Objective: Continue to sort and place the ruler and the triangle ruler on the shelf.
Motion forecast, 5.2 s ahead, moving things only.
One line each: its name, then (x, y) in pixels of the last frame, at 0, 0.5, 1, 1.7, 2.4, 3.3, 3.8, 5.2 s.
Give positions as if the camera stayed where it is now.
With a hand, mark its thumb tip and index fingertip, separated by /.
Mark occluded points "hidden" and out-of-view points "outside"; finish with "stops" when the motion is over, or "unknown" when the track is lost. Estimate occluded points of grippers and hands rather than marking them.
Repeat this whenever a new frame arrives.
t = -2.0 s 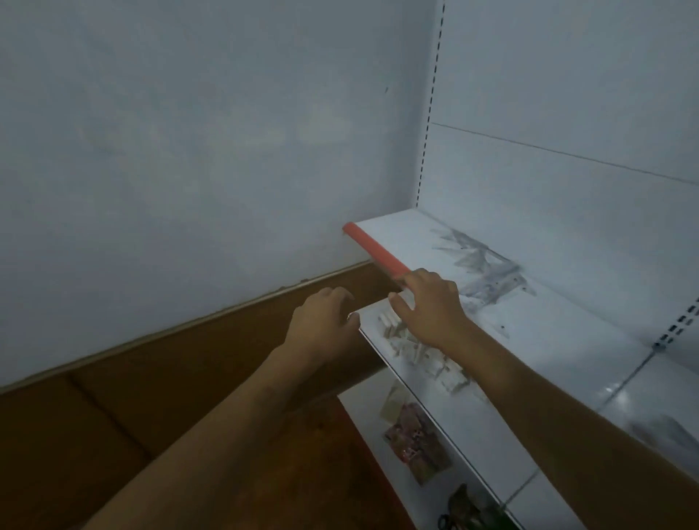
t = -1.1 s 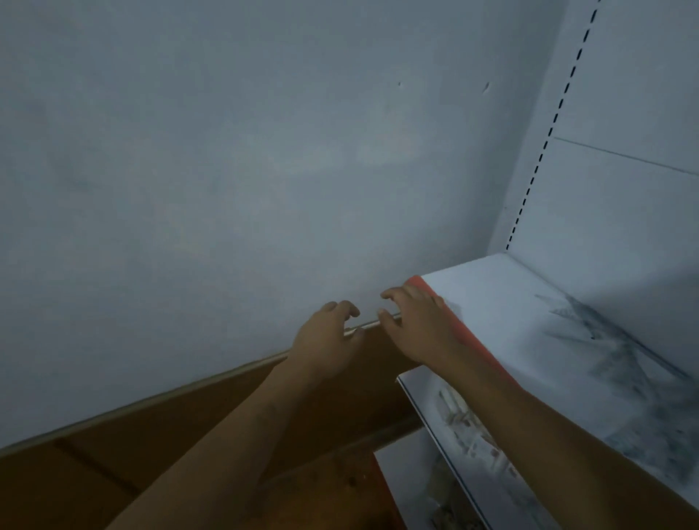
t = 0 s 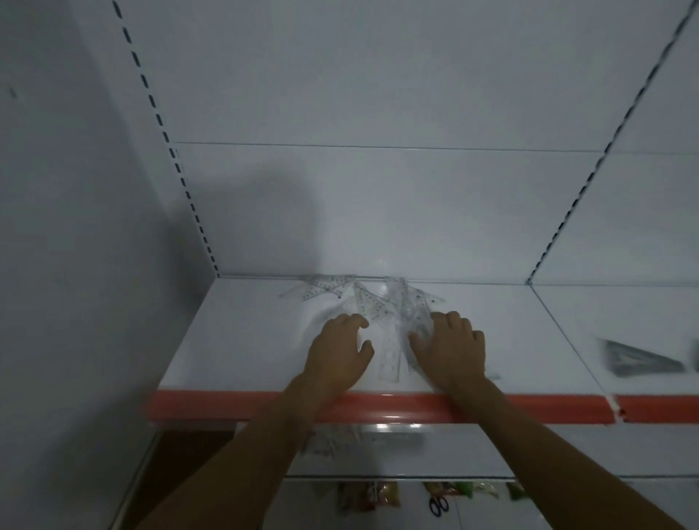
clear long triangle ruler: (369, 303) (369, 303) (369, 302) (381, 303) (382, 279) (487, 275) outside outside
clear small triangle ruler: hidden hidden (425, 316) (424, 320) (434, 315) (516, 312) outside outside
left hand: (370, 339)/(367, 319) (381, 315)/(376, 301) (371, 324)/(374, 316) (400, 307)/(382, 300) (385, 292)/(381, 301) (477, 291)/(486, 274) outside outside
right hand: (411, 329)/(431, 316) (416, 333)/(434, 329) (416, 331)/(434, 318) (415, 331)/(432, 315) (435, 326)/(439, 332) (511, 325)/(541, 302) outside outside

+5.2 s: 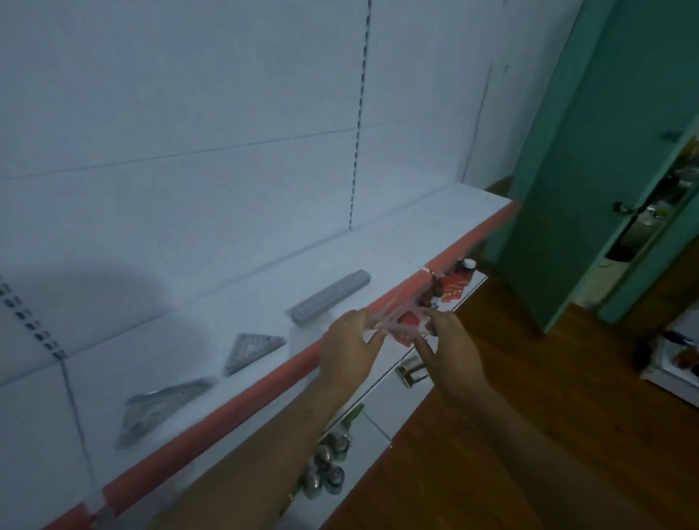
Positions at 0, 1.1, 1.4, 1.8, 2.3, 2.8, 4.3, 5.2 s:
clear long triangle ruler: (381, 316) (238, 344) (236, 344) (204, 335) (256, 323) (268, 323) (154, 382) (153, 405)
clear small triangle ruler: (408, 321) (252, 346) (251, 348) (260, 343) stops
left hand: (388, 324)/(379, 319) (229, 356)/(222, 352) (230, 356)/(218, 351) (204, 354)/(200, 357) (278, 335)/(254, 337) (277, 324)/(265, 329) (140, 404)/(108, 396) (144, 432)/(109, 424)
right hand: (411, 330)/(418, 309) (266, 347)/(267, 334) (266, 346)/(266, 333) (265, 347)/(263, 327) (272, 314)/(248, 291) (286, 309)/(287, 311) (186, 374)/(188, 364) (186, 390)/(188, 380)

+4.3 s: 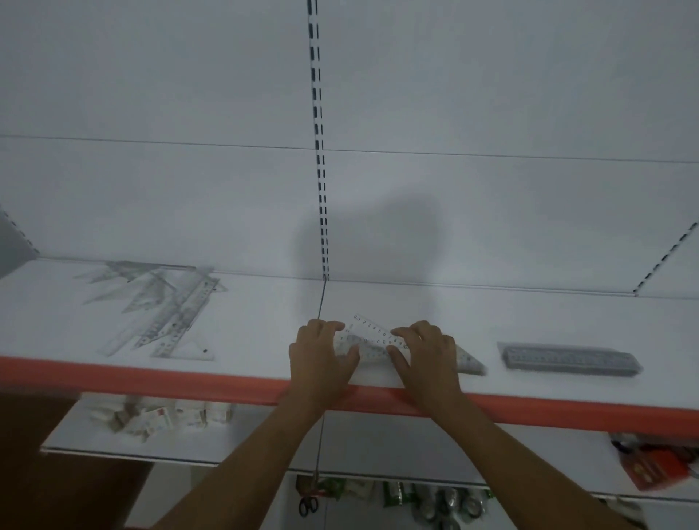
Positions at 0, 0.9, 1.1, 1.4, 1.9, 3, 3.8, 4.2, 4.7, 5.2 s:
clear long triangle ruler: (369, 334) (360, 350) (358, 349) (359, 350) (359, 351) hidden hidden (360, 351) stops
left hand: (354, 344)/(341, 324) (347, 365)/(332, 342) (348, 365)/(332, 347) (349, 363)/(331, 350) (357, 365)/(333, 340) outside (57, 312)/(54, 309) (142, 326)/(142, 311) (137, 324)/(136, 312) (123, 322)/(126, 314)
right hand: (393, 344)/(396, 337) (385, 356)/(389, 348) (386, 358)/(389, 346) (382, 366)/(387, 349) (384, 367)/(385, 346) outside (52, 289)/(70, 284) (157, 313)/(170, 307) (162, 324)/(186, 314) (176, 320)/(185, 316)

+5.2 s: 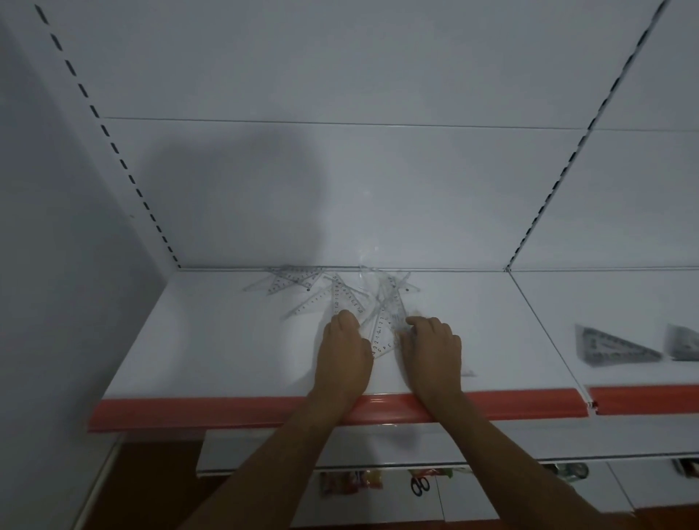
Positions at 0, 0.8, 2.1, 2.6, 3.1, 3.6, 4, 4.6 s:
clear straight ruler: (374, 309) (381, 280) outside outside outside outside outside outside
clear small triangle ruler: (398, 313) (401, 310) outside outside outside outside outside (677, 341)
left hand: (356, 338)/(358, 329) (344, 328)/(347, 321) outside outside outside outside outside outside
right hand: (406, 331)/(410, 325) (398, 323)/(412, 303) outside outside outside outside outside outside

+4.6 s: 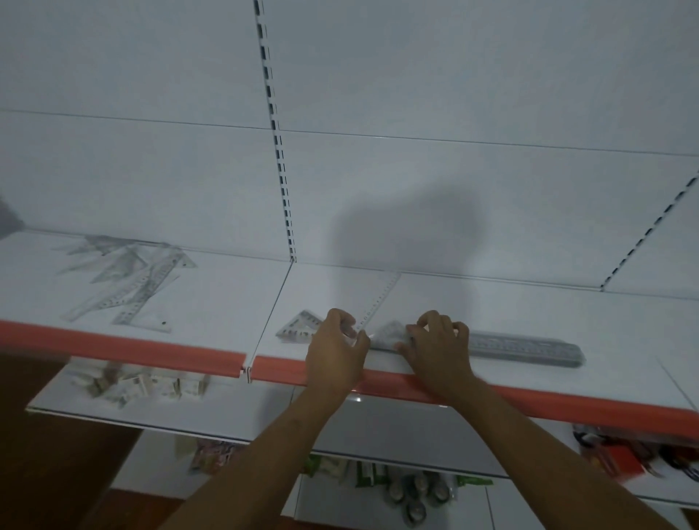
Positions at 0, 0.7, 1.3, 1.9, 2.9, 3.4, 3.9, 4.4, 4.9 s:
clear straight ruler: (375, 306) (484, 331) (591, 387) (523, 345) (511, 346) (502, 344) hidden hidden hidden
left hand: (363, 331)/(353, 324) (460, 338)/(455, 338) (553, 371)/(553, 359) (491, 344)/(483, 327) (475, 346)/(478, 324) (475, 340)/(460, 311) (164, 402)/(143, 382) outside outside
right hand: (401, 342)/(415, 344) (518, 332)/(515, 325) (612, 415)/(628, 390) (557, 365)/(563, 343) (546, 358)/(537, 337) (507, 314)/(500, 305) (186, 329)/(186, 310) outside outside

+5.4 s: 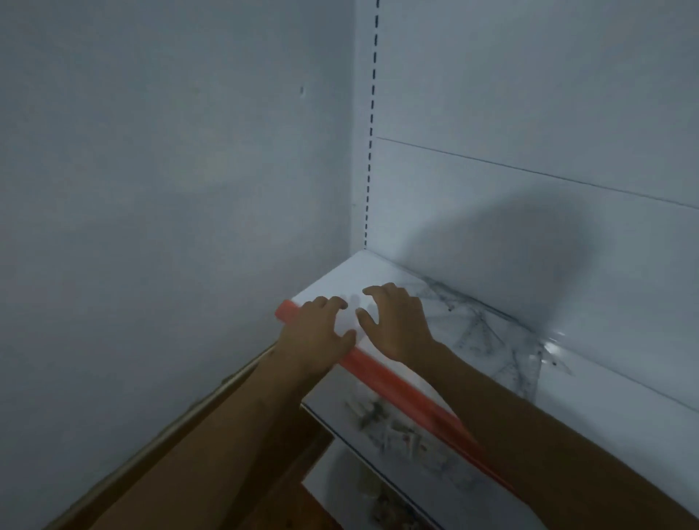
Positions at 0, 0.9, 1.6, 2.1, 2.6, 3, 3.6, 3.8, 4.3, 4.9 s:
clear triangle ruler: hidden (481, 327) (485, 332) (479, 335) (479, 316) (473, 314) (471, 315) (475, 314) (634, 357) hidden
clear long triangle ruler: hidden (523, 359) (539, 368) (518, 371) (498, 365) (517, 362) (539, 359) (559, 362) outside hidden
clear small set square: hidden hidden (512, 382) (509, 387) (491, 389) (493, 396) (493, 396) (493, 396) hidden hidden
left hand: (356, 327)/(345, 299) (476, 355)/(471, 328) (481, 348)/(475, 335) (475, 355)/(477, 329) (472, 332)/(472, 333) (466, 326)/(466, 331) (462, 326)/(461, 332) (462, 327)/(463, 330) (596, 385)/(629, 364) unknown
right hand: (359, 307)/(365, 290) (484, 372)/(532, 382) (522, 398)/(539, 395) (520, 396)/(547, 380) (499, 395)/(515, 383) (521, 399)/(516, 391) (578, 407)/(581, 386) (568, 414)/(585, 403) outside unknown

